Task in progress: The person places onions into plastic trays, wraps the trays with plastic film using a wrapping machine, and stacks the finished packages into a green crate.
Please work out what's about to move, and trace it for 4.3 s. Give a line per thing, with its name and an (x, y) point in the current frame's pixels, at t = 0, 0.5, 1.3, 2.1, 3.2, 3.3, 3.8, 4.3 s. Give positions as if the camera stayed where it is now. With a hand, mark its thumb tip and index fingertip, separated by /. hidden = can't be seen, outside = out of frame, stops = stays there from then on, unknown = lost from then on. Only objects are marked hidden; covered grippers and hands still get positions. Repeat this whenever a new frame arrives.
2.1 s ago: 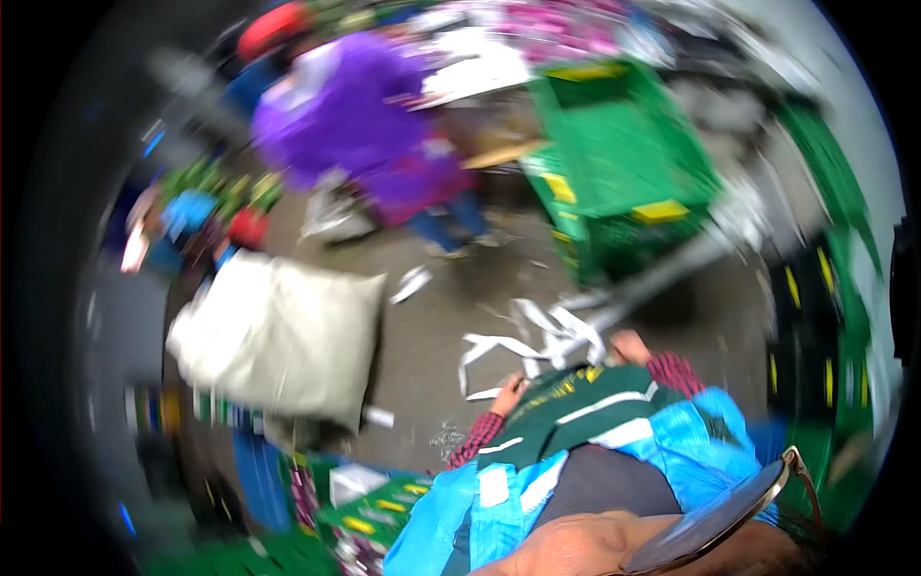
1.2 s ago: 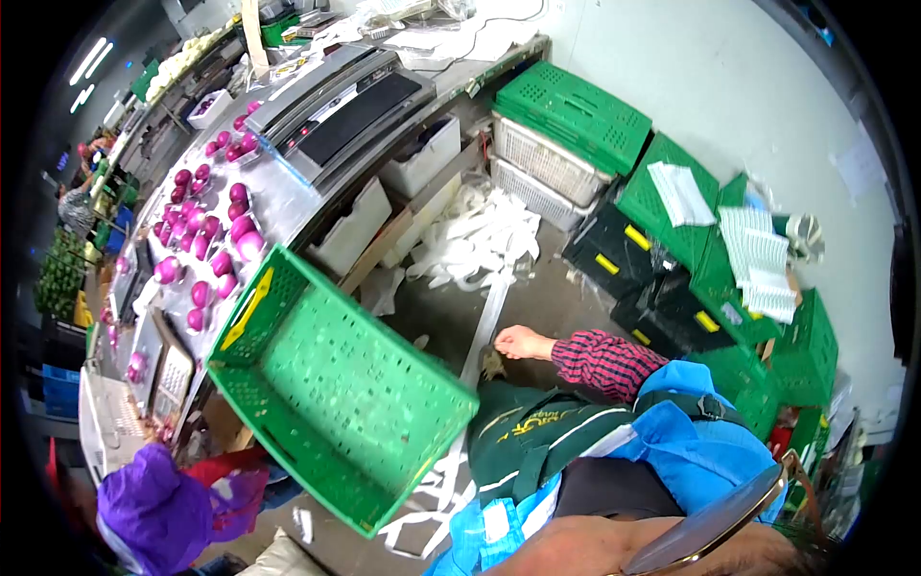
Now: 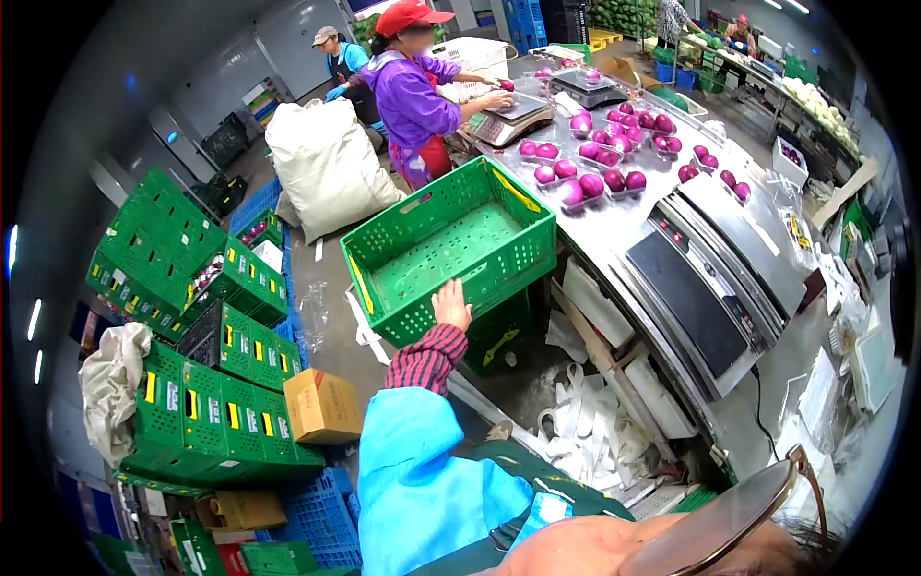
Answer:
green plastic crate: (449, 248) (442, 244) (468, 401) (690, 573) hidden hidden (740, 452) (740, 452)
clear tray with two red onions: (580, 190) (580, 190) (580, 190) (580, 190) (573, 168) (574, 174) (598, 162) (735, 205)
left hand: (469, 309)/(459, 288) (445, 282)/(441, 270) (433, 354)/(438, 336) (538, 395)/(541, 390) (560, 195)/(551, 187) (561, 198)/(557, 195) (562, 177)/(564, 169) (707, 193)/(713, 187)
right hand: (657, 531)/(660, 529) (542, 331)/(548, 315) (477, 390)/(488, 356) outside (601, 185)/(602, 188) (601, 183)/(602, 186) (615, 183)/(614, 183) (757, 226)/(759, 226)

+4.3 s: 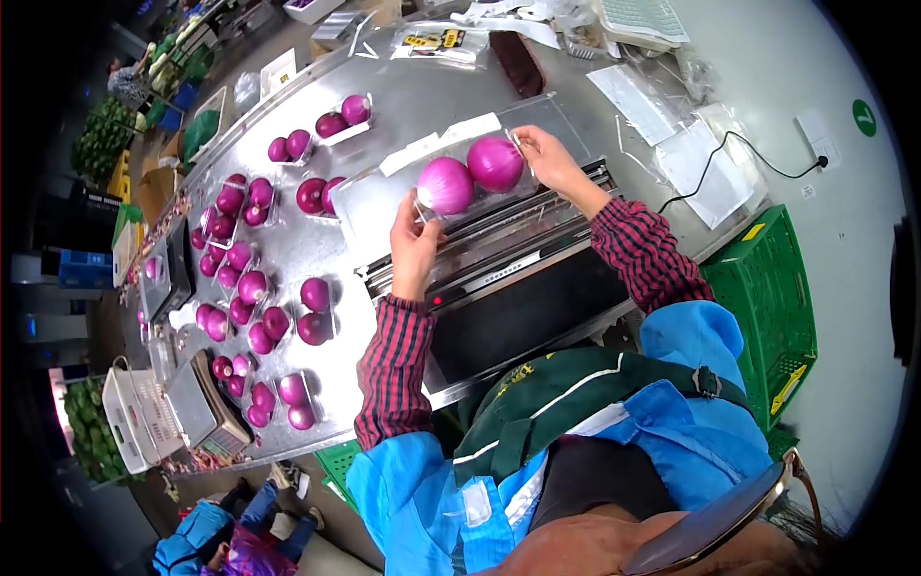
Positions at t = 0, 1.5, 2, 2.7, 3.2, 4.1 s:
clear tray with two red onions: (471, 174) (484, 187) (546, 314) (546, 358) (596, 376) (671, 231)
left hand: (434, 224)/(414, 195) (428, 196)/(448, 200) (488, 331)/(505, 335) (506, 378)/(512, 374) (546, 367)/(546, 355) (497, 273)/(488, 261)
right hand: (515, 146)/(508, 137) (527, 160)/(518, 173) (586, 277)/(580, 295) (564, 349)/(556, 356) (590, 344)/(574, 368) (696, 196)/(687, 199)

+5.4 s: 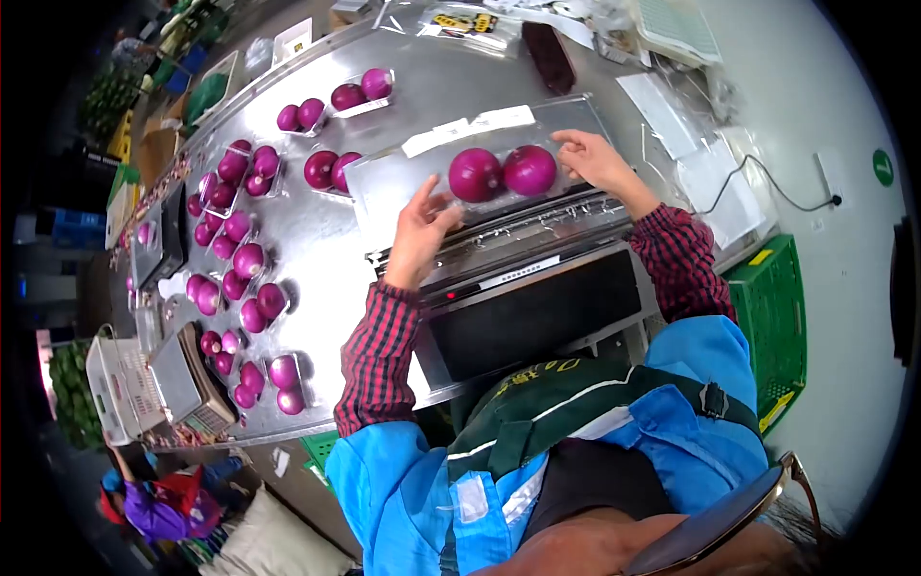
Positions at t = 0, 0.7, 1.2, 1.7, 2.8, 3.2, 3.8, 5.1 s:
clear tray with two red onions: (502, 173) (502, 173) (510, 180) (548, 303) (561, 395) (592, 389) (778, 305) hidden
clear plastic wrapping film: (515, 235) (530, 239) (511, 214) (511, 250) stops
left hand: (457, 212)/(439, 181) (441, 288)/(460, 288) (454, 164)/(464, 162) (495, 302)/(511, 305) (540, 393)/(538, 371) (544, 401)/(544, 385) (752, 324)/(769, 305) (292, 220)/(290, 220)
right hand: (567, 156)/(560, 142) (654, 170)/(631, 163) (546, 139)/(533, 146) (594, 282)/(580, 282) (578, 372)/(564, 378) (640, 345)/(605, 351) (796, 321)/(786, 311) (393, 125)/(386, 123)

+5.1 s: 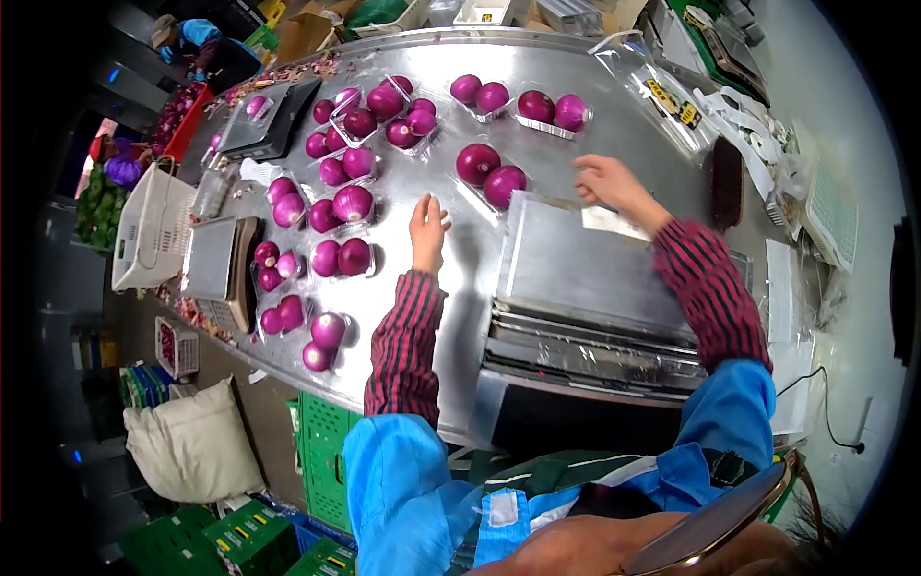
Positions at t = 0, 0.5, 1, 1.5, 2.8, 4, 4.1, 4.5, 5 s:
clear tray with two red onions: (491, 176) (491, 137) (674, 296) (678, 297) (635, 448) (587, 498) (590, 513) (664, 505) (770, 365)
clear plastic wrapping film: (597, 353) (597, 353) (597, 353) (623, 339) (639, 385) (669, 379) stops
left hand: (437, 201)/(432, 196) (450, 152)/(449, 134) (632, 315)/(630, 264) (585, 354)/(576, 329) (607, 406)/(602, 413) (600, 491)/(607, 479) (605, 497)/(613, 482) (653, 480)/(658, 477) (693, 391)/(686, 361)
right hand: (588, 181)/(580, 173) (537, 119)/(530, 116) (721, 264)/(711, 262) (715, 369)/(722, 366) (691, 426)/(674, 422) (609, 495)/(601, 488) (618, 504)/(610, 498) (730, 496)/(710, 475) (792, 372)/(779, 364)

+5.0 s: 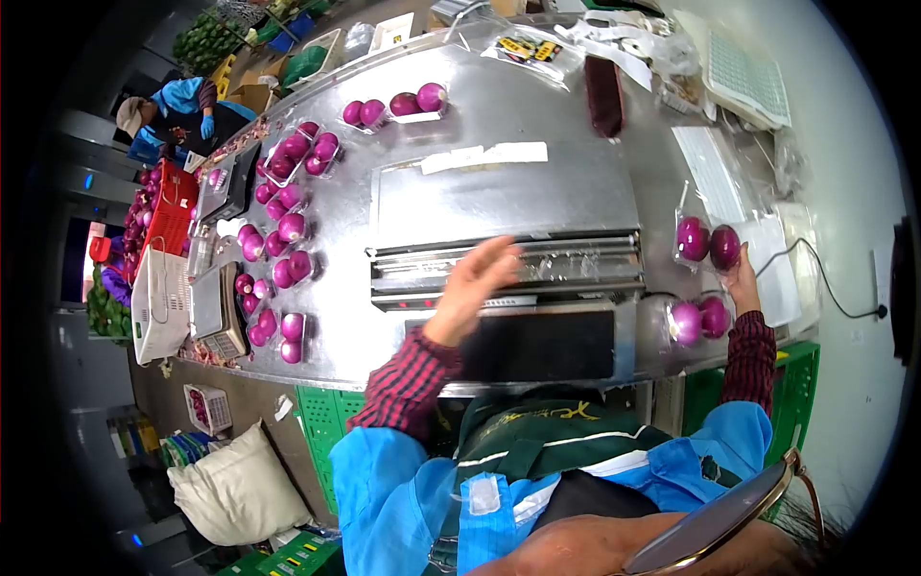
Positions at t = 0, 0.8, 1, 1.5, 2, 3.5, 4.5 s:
clear tray with two red onions: (417, 102) (416, 104) (415, 99) (485, 187) (489, 190) (504, 374) (522, 420)
clear plastic wrapping film: (532, 266) (532, 266) (532, 266) (532, 266) (486, 265) (511, 265) (511, 265)
left hand: (507, 260)/(508, 240) (394, 118)/(395, 109) (389, 120)/(390, 106) (433, 218)/(434, 198) (405, 287)/(402, 263) (443, 383)/(449, 395) (475, 403)/(496, 393)
right hand: (746, 245)/(728, 243) (444, 100)/(450, 91) (446, 97)/(448, 81) (543, 195)/(543, 171) (583, 253)/(576, 250) (572, 366)/(567, 379) (545, 399)/(542, 389)

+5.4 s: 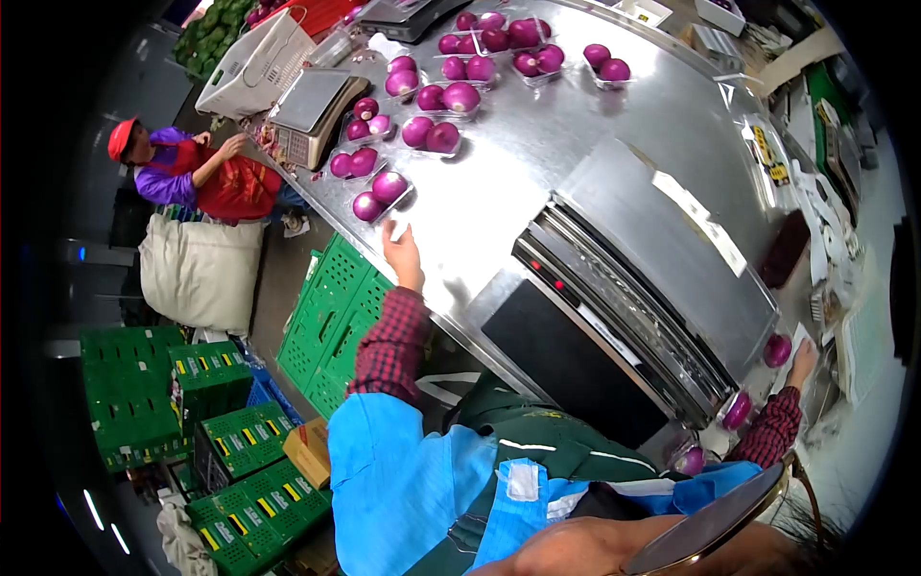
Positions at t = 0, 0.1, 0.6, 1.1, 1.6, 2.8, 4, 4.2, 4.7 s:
clear tray with two red onions: (380, 196) (379, 196) (412, 207) (668, 238) (706, 289) (634, 393) (549, 441) (554, 477) (670, 520)
clear plastic wrapping film: (636, 318) (636, 318) (636, 318) (636, 318) (645, 315) (643, 345) (644, 332) stops
left hand: (412, 229)/(396, 221) (376, 225)/(361, 224) (396, 241)/(379, 225) (603, 252)/(612, 201) (603, 281)/(598, 255) (630, 334)/(622, 348) (557, 434)/(568, 431) (565, 443)/(577, 429) (658, 528)/(672, 510)
right hand: (804, 328)/(802, 328) (804, 274)/(806, 267) (415, 204)/(420, 174) (687, 270)/(710, 239) (708, 385)/(714, 391) (700, 403)/(686, 393) (570, 465)/(565, 450) (578, 486)/(581, 464) (647, 549)/(661, 537)

